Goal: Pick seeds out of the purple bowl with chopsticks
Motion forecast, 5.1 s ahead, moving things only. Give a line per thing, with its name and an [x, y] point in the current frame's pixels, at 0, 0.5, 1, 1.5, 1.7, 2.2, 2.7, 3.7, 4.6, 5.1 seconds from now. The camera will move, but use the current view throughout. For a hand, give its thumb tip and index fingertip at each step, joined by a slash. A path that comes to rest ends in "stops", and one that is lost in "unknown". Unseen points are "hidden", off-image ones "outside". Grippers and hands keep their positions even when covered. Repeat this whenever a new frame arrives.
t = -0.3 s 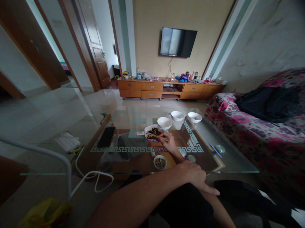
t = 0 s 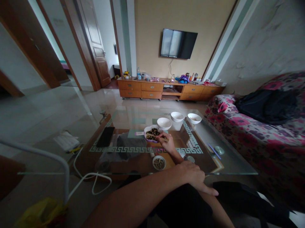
pair of wooden chopsticks: [158, 136] [157, 136] [173, 129] [160, 136] [159, 136] [158, 136] [172, 130] [159, 135] [167, 133] [161, 134]
right hand: [156, 136]/[158, 139] [156, 136]/[158, 140] [175, 128]/[174, 133] [158, 135]/[160, 138] [157, 135]/[158, 138] [156, 136]/[158, 139] [173, 129]/[172, 132] [158, 134]/[159, 138] [164, 133]/[166, 136] [162, 133]/[164, 138]

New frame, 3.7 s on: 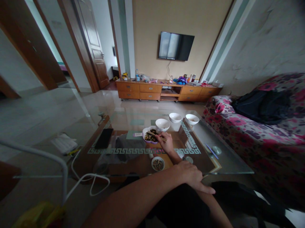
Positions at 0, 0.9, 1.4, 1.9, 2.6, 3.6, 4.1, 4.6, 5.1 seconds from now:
pair of wooden chopsticks: [157, 136] [165, 134] [160, 135] [160, 135] [159, 135] [166, 133] [160, 135] stops
right hand: [156, 135]/[158, 139] [162, 133]/[164, 137] [160, 134]/[162, 139] [158, 135]/[160, 138] [158, 134]/[160, 137] [163, 132]/[165, 136] [160, 134]/[162, 138] [158, 135]/[161, 139] [157, 136]/[160, 139]

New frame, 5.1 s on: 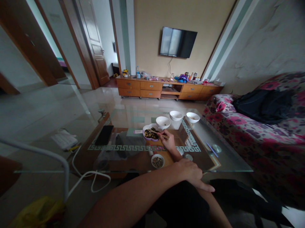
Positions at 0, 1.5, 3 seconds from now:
pair of wooden chopsticks: [159, 133] [167, 131] [159, 133]
left hand: [217, 196]/[195, 181] [210, 193]/[192, 183] [205, 192]/[193, 181]
right hand: [158, 133]/[160, 137] [165, 130]/[166, 135] [159, 132]/[160, 130]

